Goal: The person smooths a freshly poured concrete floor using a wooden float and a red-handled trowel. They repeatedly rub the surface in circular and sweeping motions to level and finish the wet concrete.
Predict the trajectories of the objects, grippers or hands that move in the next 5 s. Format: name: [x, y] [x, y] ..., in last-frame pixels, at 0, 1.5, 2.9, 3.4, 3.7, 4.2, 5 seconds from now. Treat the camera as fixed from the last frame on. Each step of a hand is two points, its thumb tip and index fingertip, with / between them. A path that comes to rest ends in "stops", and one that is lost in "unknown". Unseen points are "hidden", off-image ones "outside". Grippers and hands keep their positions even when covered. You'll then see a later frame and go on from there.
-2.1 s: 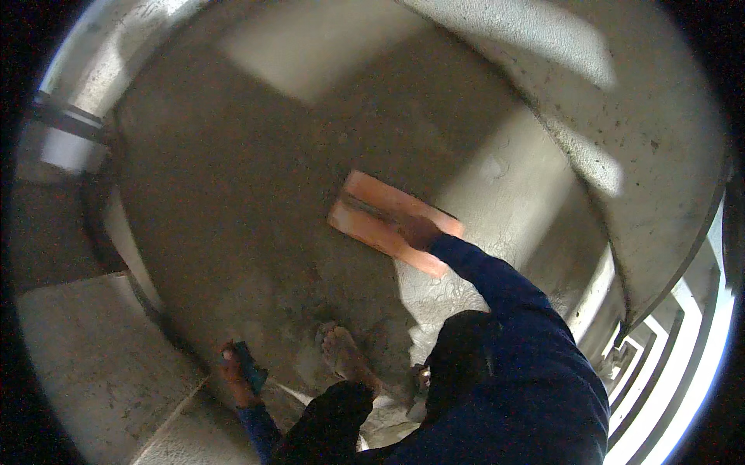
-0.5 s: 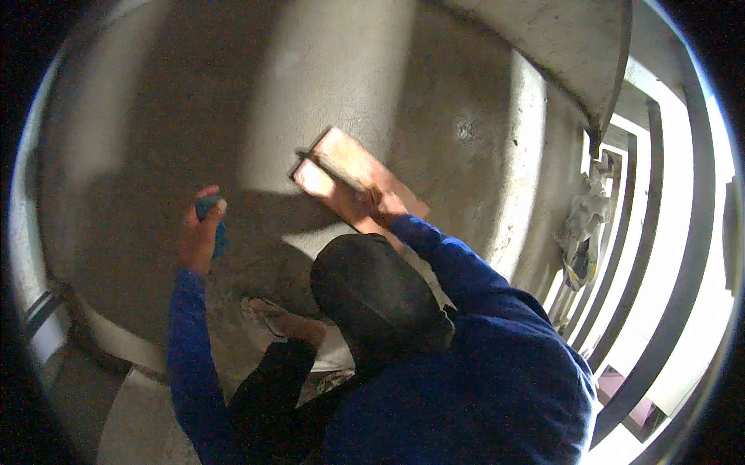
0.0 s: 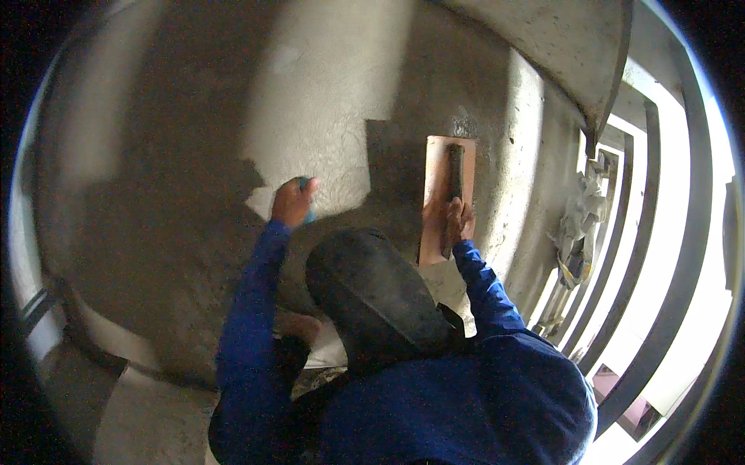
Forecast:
orange rectangular float: [448, 199] [358, 166] [358, 90] [363, 77] [321, 117] [350, 96] [363, 88]
blue sponge: [306, 198] [134, 318] [160, 377] [170, 393] [163, 385] [170, 401] [164, 396]
left hand: [311, 182]/[301, 190] [148, 294]/[146, 285] [166, 335]/[162, 326] [169, 347]/[166, 339] stops
right hand: [454, 199]/[450, 204] [368, 172]/[366, 170] [350, 94]/[350, 91] [354, 70]/[357, 70] [316, 112]/[318, 110] [337, 87]/[347, 94] [355, 86]/[359, 84]

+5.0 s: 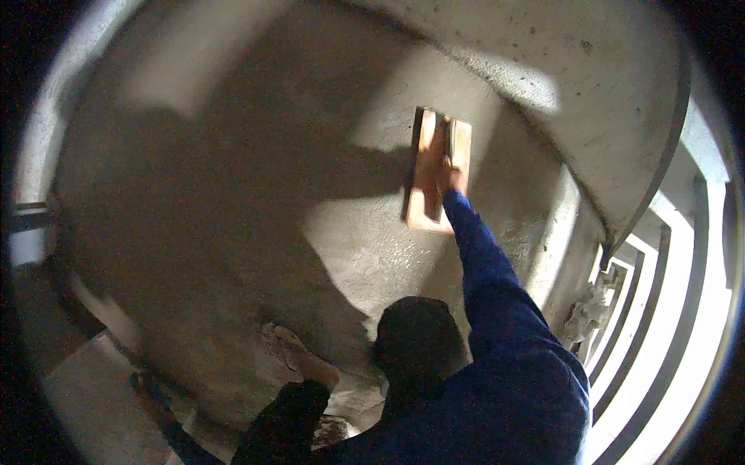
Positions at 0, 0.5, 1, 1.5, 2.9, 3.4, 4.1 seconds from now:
orange rectangular float: [439, 170] [422, 173] [430, 183] [487, 226] [369, 229] [440, 156] [381, 139]
blue sponge: [149, 389] [153, 402] [151, 405] hidden [144, 394] [157, 422] [139, 391]
left hand: [176, 344]/[172, 333] [146, 397]/[142, 391] [144, 393]/[139, 386] [153, 396]/[149, 392] [145, 391]/[135, 384] [150, 411]/[148, 405] [136, 384]/[131, 380]
right hand: [434, 166]/[436, 164] [424, 174]/[429, 171] [438, 183]/[443, 180] [494, 222]/[494, 231] [377, 222]/[372, 211] [445, 146]/[445, 157] [377, 139]/[381, 124]

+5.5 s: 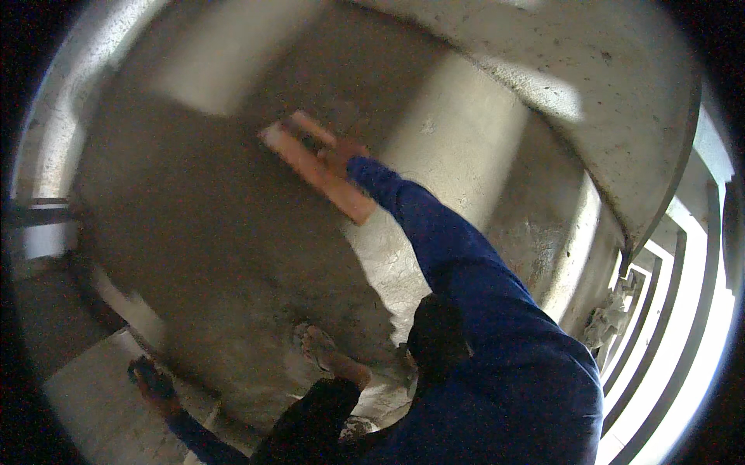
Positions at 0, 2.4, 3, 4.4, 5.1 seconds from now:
orange rectangular float: [320, 165] [325, 121] [408, 203] [264, 164] [348, 138]
blue sponge: [151, 378] [180, 389] [184, 380] [187, 393] [195, 407]
left hand: [138, 373]/[136, 359] [168, 382]/[165, 371] [175, 381]/[168, 371] [175, 390]/[170, 380] [184, 408]/[181, 397]
right hand: [309, 158]/[319, 149] [336, 122]/[327, 108] [424, 203]/[422, 194] [271, 165]/[270, 154] [340, 135]/[353, 128]

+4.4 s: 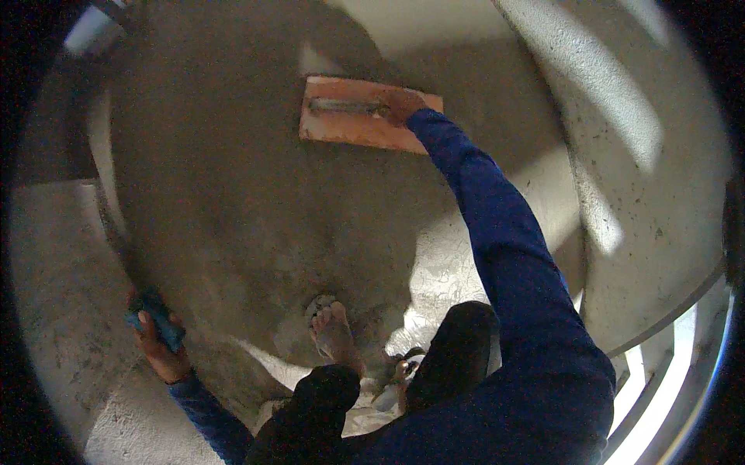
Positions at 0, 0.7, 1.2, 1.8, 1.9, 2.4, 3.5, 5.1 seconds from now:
orange rectangular float: [370, 115] [460, 152] [319, 215] [447, 291] [455, 298] [479, 203] [198, 389] [226, 382]
red-handled steel trowel: hidden hidden hidden hidden hidden hidden [302, 458] [208, 452]
blue sponge: [156, 321] [154, 338] [164, 314] [176, 365] [177, 375] outside outside hidden
left hand: [143, 313]/[135, 291] [140, 336]/[137, 315] [144, 314]/[134, 288] [172, 359]/[157, 337] [173, 377]/[157, 356] outside outside [210, 464]/outside
right hand: [379, 121]/[380, 110] [460, 146]/[466, 146] [318, 217]/[315, 199] [447, 297]/[443, 281] [461, 305]/[457, 290] [485, 220]/[491, 202] [218, 393]/[202, 377] [205, 412]/[219, 404]

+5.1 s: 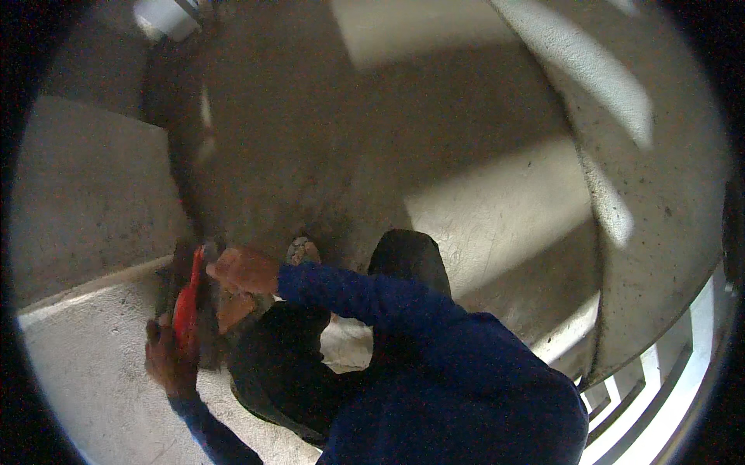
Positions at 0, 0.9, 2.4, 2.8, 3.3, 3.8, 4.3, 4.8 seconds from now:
red-handled steel trowel: [192, 307] [523, 248] [463, 225] [538, 252] [421, 166] [503, 233] [515, 260] [438, 232]
blue sponge: hidden [259, 189] [237, 188] [197, 225] [230, 185] [250, 184] [207, 222] [234, 200]
left hand: [189, 336]/[170, 334] [278, 201]/[272, 177] [249, 173]/[247, 165] [202, 199]/[200, 195] [238, 170]/[234, 166] [259, 173]/[254, 162] [214, 208]/[213, 199] [241, 183]/[233, 174]
right hand: [209, 264]/[222, 271] [529, 246]/[528, 243] [466, 235]/[467, 230] [541, 245]/[541, 250] [418, 169]/[422, 166] [505, 228]/[511, 232] [515, 259]/[519, 254] [444, 239]/[444, 233]

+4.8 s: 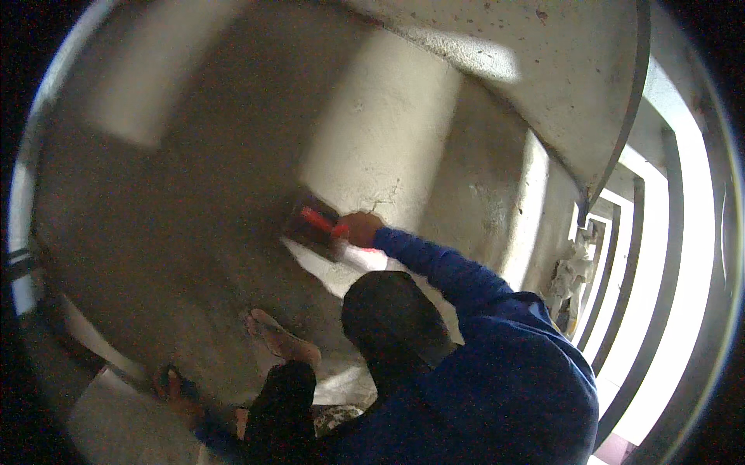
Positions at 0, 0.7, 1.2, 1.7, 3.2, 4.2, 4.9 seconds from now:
red-handled steel trowel: [334, 234] [353, 205] [440, 192] [309, 114] [421, 158] [211, 204] [195, 193]
blue sponge: [180, 385] [180, 389] [189, 408] [178, 404] [189, 416] [168, 404] [177, 401]
left hand: [170, 372]/[161, 367] [170, 381]/[165, 375] [177, 386]/[170, 381] [166, 380]/[160, 375] [175, 400]/[172, 396] [165, 398]/[160, 388] [169, 389]/[164, 384]
right hand: [344, 234]/[341, 226] [357, 195]/[358, 187] [444, 187]/[441, 187] [303, 112]/[311, 110] [419, 151]/[421, 152] [211, 203]/[214, 195] [203, 195]/[203, 190]

